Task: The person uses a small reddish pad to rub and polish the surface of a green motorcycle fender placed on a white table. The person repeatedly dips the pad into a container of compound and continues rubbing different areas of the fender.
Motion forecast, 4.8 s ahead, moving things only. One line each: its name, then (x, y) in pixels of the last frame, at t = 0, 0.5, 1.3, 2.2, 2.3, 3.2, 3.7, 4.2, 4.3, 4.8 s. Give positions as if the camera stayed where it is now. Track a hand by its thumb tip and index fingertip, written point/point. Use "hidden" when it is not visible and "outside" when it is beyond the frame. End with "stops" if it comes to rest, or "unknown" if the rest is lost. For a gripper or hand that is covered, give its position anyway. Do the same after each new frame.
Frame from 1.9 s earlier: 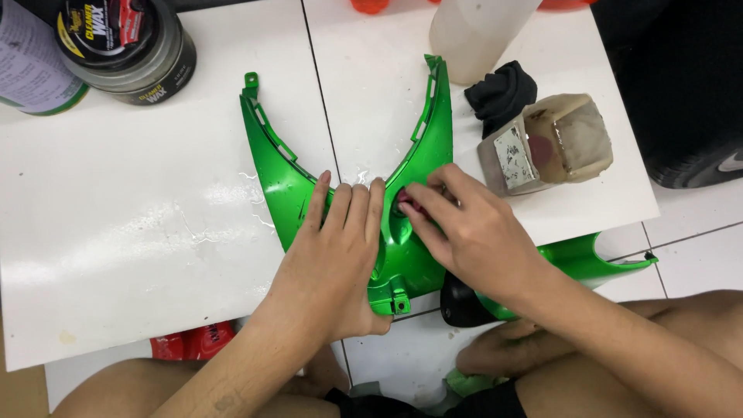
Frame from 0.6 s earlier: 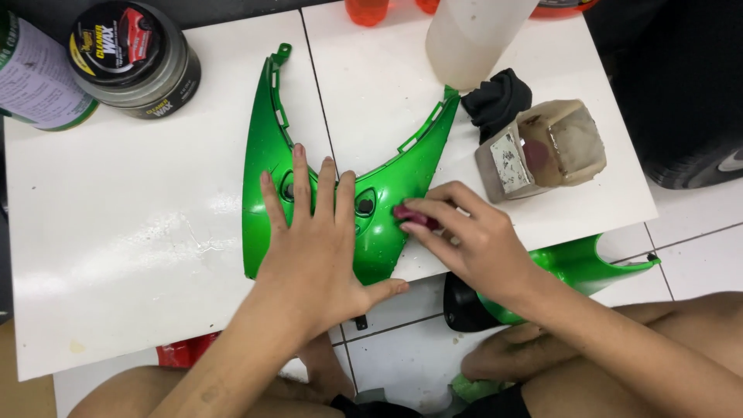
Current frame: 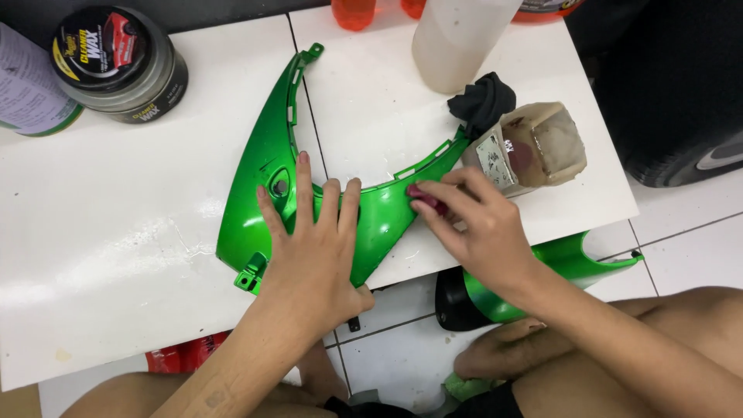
green V-shaped motorcycle fender: (308, 211) (297, 218) (300, 216) (274, 224) (272, 226) (267, 226) (268, 226) (277, 226) (283, 227) (299, 217)
small reddish pad: (426, 197) (400, 222) (390, 222) (413, 217) (429, 197) (438, 200) (431, 206) (404, 212) (408, 194) (402, 180)
left hand: (366, 293)/(353, 182) (364, 290)/(335, 203) (368, 286)/(340, 213) (358, 278)/(352, 209) (358, 278)/(351, 212) (351, 276)/(347, 216) (351, 277)/(346, 218) (371, 286)/(362, 197) (385, 290)/(379, 164) (360, 298)/(342, 166)
right hand: (418, 205)/(417, 185) (388, 231)/(391, 207) (381, 227)/(378, 211) (407, 228)/(398, 203) (421, 207)/(419, 185) (443, 204)/(438, 187) (444, 205)/(433, 194) (408, 221)/(409, 201) (410, 200)/(405, 185) (406, 185)/(402, 169)

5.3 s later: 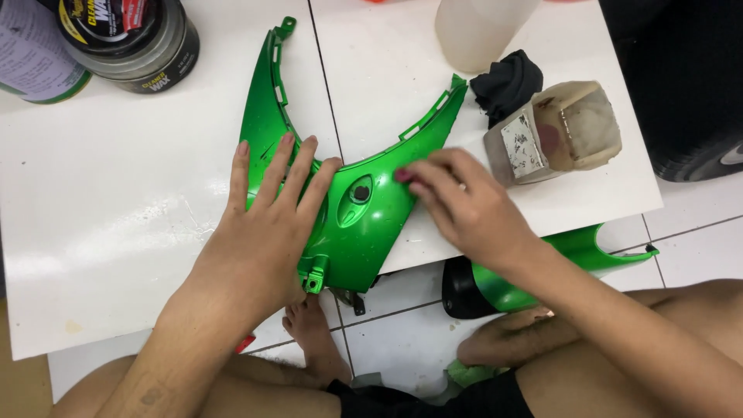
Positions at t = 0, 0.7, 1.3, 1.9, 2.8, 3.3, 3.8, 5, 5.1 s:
green V-shaped motorcycle fender: (319, 193) (336, 193) (355, 166) (361, 167) (370, 168) (365, 164) (368, 150) (365, 142) (365, 142)
small reddish pad: (409, 176) (401, 227) (430, 189) (423, 177) (416, 195) (427, 193) (398, 191) (373, 191) (376, 193)
left hand: (293, 291)/(335, 162) (357, 304)/(347, 161) (439, 267)/(357, 118) (337, 260)/(325, 142) (325, 235)/(350, 132) (332, 221)/(324, 168) (346, 187)/(317, 179) (358, 193)/(327, 181) (355, 192)/(330, 182)
right hand: (414, 186)/(409, 167) (405, 237)/(400, 217) (428, 196)/(420, 182) (424, 187)/(411, 168) (440, 198)/(399, 201) (436, 198)/(410, 195) (403, 193)/(402, 183) (378, 195)/(377, 182) (378, 193)/(379, 183)

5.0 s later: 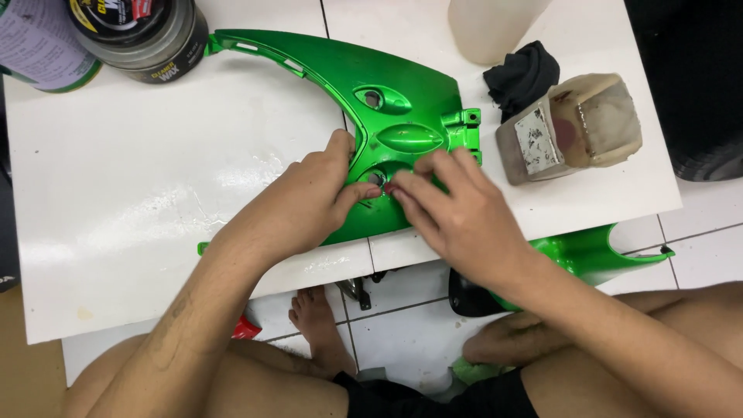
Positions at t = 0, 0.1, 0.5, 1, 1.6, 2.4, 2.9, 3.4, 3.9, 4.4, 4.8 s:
green V-shaped motorcycle fender: (385, 138) (385, 138) (386, 132) (389, 131) (390, 127) (389, 114) (386, 102) (386, 91) (379, 84) (377, 75) (374, 63)
small reddish pad: (392, 188) (395, 190) (422, 191) (451, 173) (444, 176) (426, 196) (416, 221) (419, 217) (451, 169) (433, 194) (421, 223)
left hand: (376, 189)/(346, 177) (374, 189)/(349, 178) (384, 177)/(356, 172) (385, 175)/(376, 180) (394, 171)/(390, 170) (396, 160)/(383, 160) (397, 149)/(383, 149) (409, 148)/(377, 116) (389, 153)/(387, 130) (401, 154)/(395, 120) (402, 141)/(398, 107)
right hand: (398, 192)/(397, 179) (398, 190)/(400, 181) (419, 192)/(418, 181) (447, 175)/(446, 166) (436, 178)/(434, 168) (425, 203)/(420, 189) (422, 231)/(417, 216) (422, 230)/(414, 216) (447, 168)/(441, 159) (442, 201)/(430, 187) (430, 231)/(421, 223)

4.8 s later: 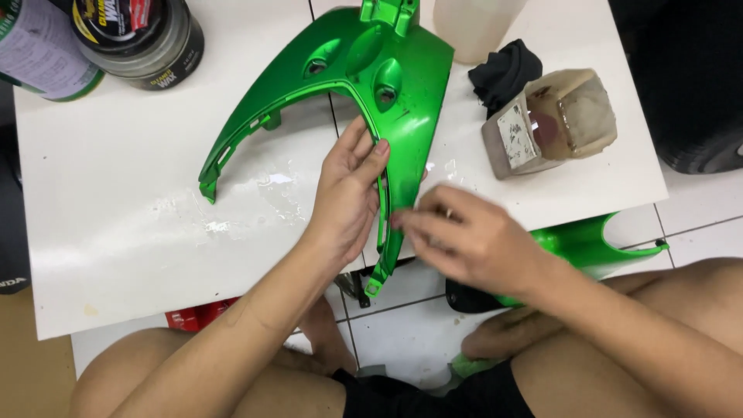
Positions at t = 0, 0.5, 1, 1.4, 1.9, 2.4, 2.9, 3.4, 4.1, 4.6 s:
green V-shaped motorcycle fender: (355, 70) (363, 72) (365, 72) (377, 82) (380, 100) (385, 114) (389, 118) (397, 120) (392, 133) (391, 138)
small reddish pad: (399, 219) (423, 190) (403, 248) (408, 203) (421, 195) (426, 181) (417, 174) (433, 176) (419, 181) (437, 174)
left hand: (384, 142)/(380, 111) (386, 141)/(382, 108) (386, 146)/(383, 116) (379, 148)/(388, 125) (371, 188)/(394, 149) (415, 237)/(387, 169) (416, 238)/(387, 182) (414, 248)/(374, 180) (346, 239)/(343, 182) (445, 243)/(361, 120)
right hand: (408, 227)/(399, 220) (429, 196)/(422, 188) (406, 261)/(390, 252) (416, 214)/(407, 201) (418, 197)/(409, 189) (421, 179)/(414, 173) (424, 174)/(419, 171) (434, 178)/(431, 170) (424, 188)/(423, 175) (429, 175)/(430, 166)

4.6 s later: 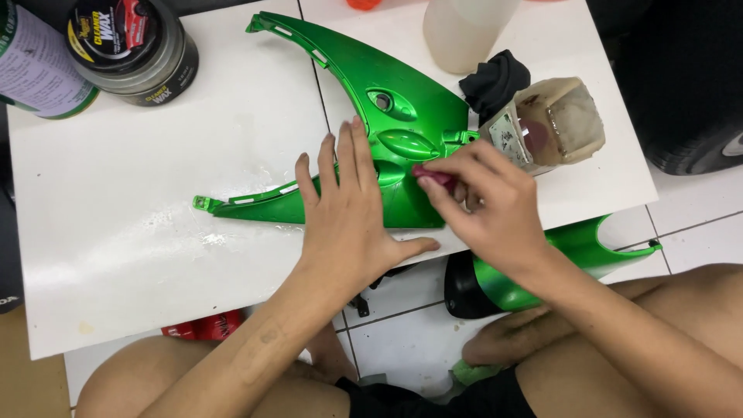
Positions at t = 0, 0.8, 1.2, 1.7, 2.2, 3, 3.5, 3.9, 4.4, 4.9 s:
green V-shaped motorcycle fender: (385, 142) (378, 140) (369, 148) (363, 150) (354, 160) (364, 184) (367, 185) (364, 182) (352, 179) (335, 181)
small reddish pad: (432, 175) (426, 174) (427, 174) (415, 179) (400, 193) (400, 228) (411, 184) (423, 205) (428, 225) (432, 197)
left hand: (442, 245)/(355, 124) (425, 224)/(364, 108) (447, 207)/(374, 107) (418, 242)/(362, 97) (414, 241)/(348, 107) (379, 289)/(375, 139) (377, 288)/(380, 144) (374, 291)/(379, 143) (400, 280)/(392, 141) (356, 297)/(375, 152)
right hand: (424, 177)/(425, 168) (425, 180)/(426, 166) (419, 183)/(425, 172) (421, 185)/(409, 167) (409, 196)/(391, 180) (403, 236)/(402, 217) (421, 186)/(402, 163) (428, 210)/(419, 189) (420, 231)/(423, 214) (422, 203)/(425, 188)

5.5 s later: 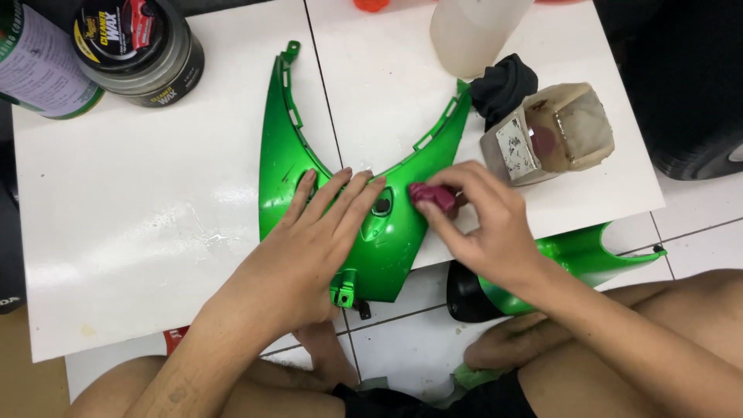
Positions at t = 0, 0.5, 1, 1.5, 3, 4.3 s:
small reddish pad: (432, 196) (444, 184) (434, 202) (436, 209) (415, 212) (425, 225)
left hand: (324, 292)/(380, 183) (296, 267)/(379, 183) (354, 310)/(380, 174) (289, 276)/(377, 179) (346, 300)/(380, 177) (339, 247)/(379, 170)
right hand: (423, 199)/(430, 187) (434, 188)/(443, 175) (421, 210)/(427, 195) (425, 215)/(433, 204) (406, 216)/(406, 206) (413, 234)/(415, 217)

